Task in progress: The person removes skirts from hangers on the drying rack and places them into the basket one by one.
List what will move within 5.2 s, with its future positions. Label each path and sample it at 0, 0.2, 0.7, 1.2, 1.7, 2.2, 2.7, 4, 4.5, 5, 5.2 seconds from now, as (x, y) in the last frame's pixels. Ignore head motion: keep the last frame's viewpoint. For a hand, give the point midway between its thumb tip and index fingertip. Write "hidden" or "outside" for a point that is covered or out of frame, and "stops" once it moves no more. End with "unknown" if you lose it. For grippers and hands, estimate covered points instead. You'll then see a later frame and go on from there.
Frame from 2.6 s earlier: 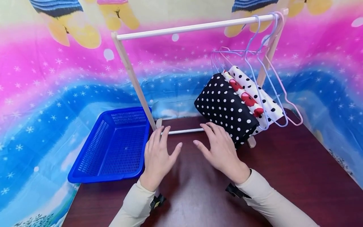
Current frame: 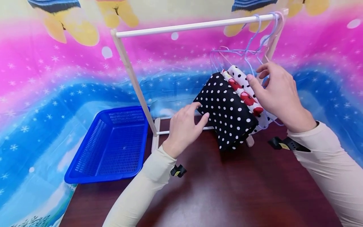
black polka-dot skirt: (225, 110) (225, 110) (225, 110) (226, 112) (227, 112) (226, 113) (227, 113) (215, 115) (210, 114) (204, 115) (202, 115)
light blue wire hanger: (246, 65) (246, 65) (245, 65) (244, 65) (243, 65) (239, 66) (236, 66) (222, 67) (216, 67) (211, 68) (208, 68)
left hand: (206, 109) (208, 109) (214, 110) (213, 113) (211, 119) (206, 122) (202, 126) (196, 128) (193, 127) (191, 127) (190, 128)
right hand: (254, 73) (255, 75) (251, 79) (250, 78) (253, 77) (251, 78) (250, 79) (236, 80) (231, 80) (226, 80) (223, 81)

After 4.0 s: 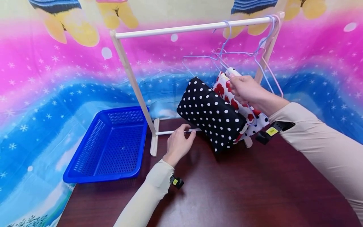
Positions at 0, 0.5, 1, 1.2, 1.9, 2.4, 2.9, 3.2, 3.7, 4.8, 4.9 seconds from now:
black polka-dot skirt: (212, 113) (207, 113) (202, 114) (200, 114) (194, 114) (191, 114) (191, 113) (190, 113) (190, 114) (186, 116) (186, 116)
light blue wire hanger: (221, 68) (215, 68) (209, 69) (207, 69) (198, 71) (194, 71) stops
left hand: (195, 129) (192, 128) (190, 128) (188, 128) (187, 128) (185, 129) (182, 127) (180, 125) (179, 124) (172, 123) (171, 122)
right hand: (234, 81) (229, 81) (224, 81) (221, 82) (213, 82) (209, 82) stops

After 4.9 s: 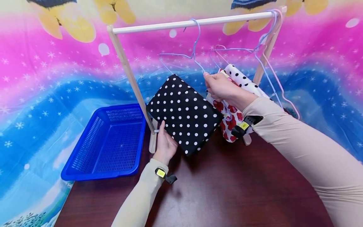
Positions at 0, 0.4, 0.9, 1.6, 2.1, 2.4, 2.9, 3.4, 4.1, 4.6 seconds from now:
black polka-dot skirt: (185, 113) (185, 114) (185, 114) (185, 113) (185, 115) (185, 115) (184, 117) (183, 119) (182, 120) (179, 122)
left hand: (170, 120) (167, 120) (166, 118) (165, 114) (168, 115) (170, 116) (171, 119) (171, 121) (168, 124) (165, 127)

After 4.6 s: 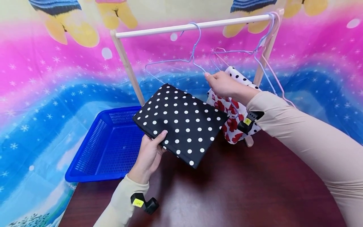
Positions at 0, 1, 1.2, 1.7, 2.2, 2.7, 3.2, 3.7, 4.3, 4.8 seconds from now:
black polka-dot skirt: (180, 124) (178, 127) (177, 127) (176, 128) (176, 130) (176, 131) (174, 132) (174, 133) stops
left hand: (167, 128) (162, 132) (161, 133) (160, 136) (160, 140) (159, 142) (155, 143) (154, 145) (153, 147) (151, 149)

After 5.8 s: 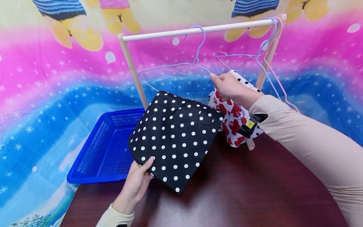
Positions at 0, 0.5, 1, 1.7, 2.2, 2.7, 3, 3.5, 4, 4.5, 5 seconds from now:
black polka-dot skirt: (175, 139) (174, 139) (173, 139) (173, 140) (172, 140) (172, 140) (172, 140) (172, 139) (172, 137) (164, 160) (164, 160)
light blue wire hanger: (195, 75) (195, 75) (195, 75) (197, 75) (196, 74) (197, 74) (197, 74) (197, 73) (202, 73) stops
left hand: (155, 155) (154, 156) (151, 156) (148, 158) (148, 159) (146, 159) (144, 158) (144, 160) (142, 162) (145, 159) (143, 155)

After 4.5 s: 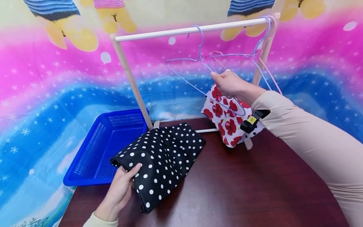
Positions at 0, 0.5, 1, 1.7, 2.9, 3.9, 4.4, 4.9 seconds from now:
black polka-dot skirt: (162, 161) (161, 161) (156, 159) (147, 151) (126, 142) (106, 125) (89, 121) (74, 114)
light blue wire hanger: (201, 73) (199, 73) (196, 74) (192, 75) (186, 76) (181, 77) (179, 78) (177, 78)
left hand: (142, 161) (139, 156) (139, 150) (134, 139) (116, 123) (88, 107) (64, 98) (44, 96)
right hand: (218, 80) (217, 82) (216, 82) (212, 83) (206, 83) (201, 83) (199, 84) (197, 84)

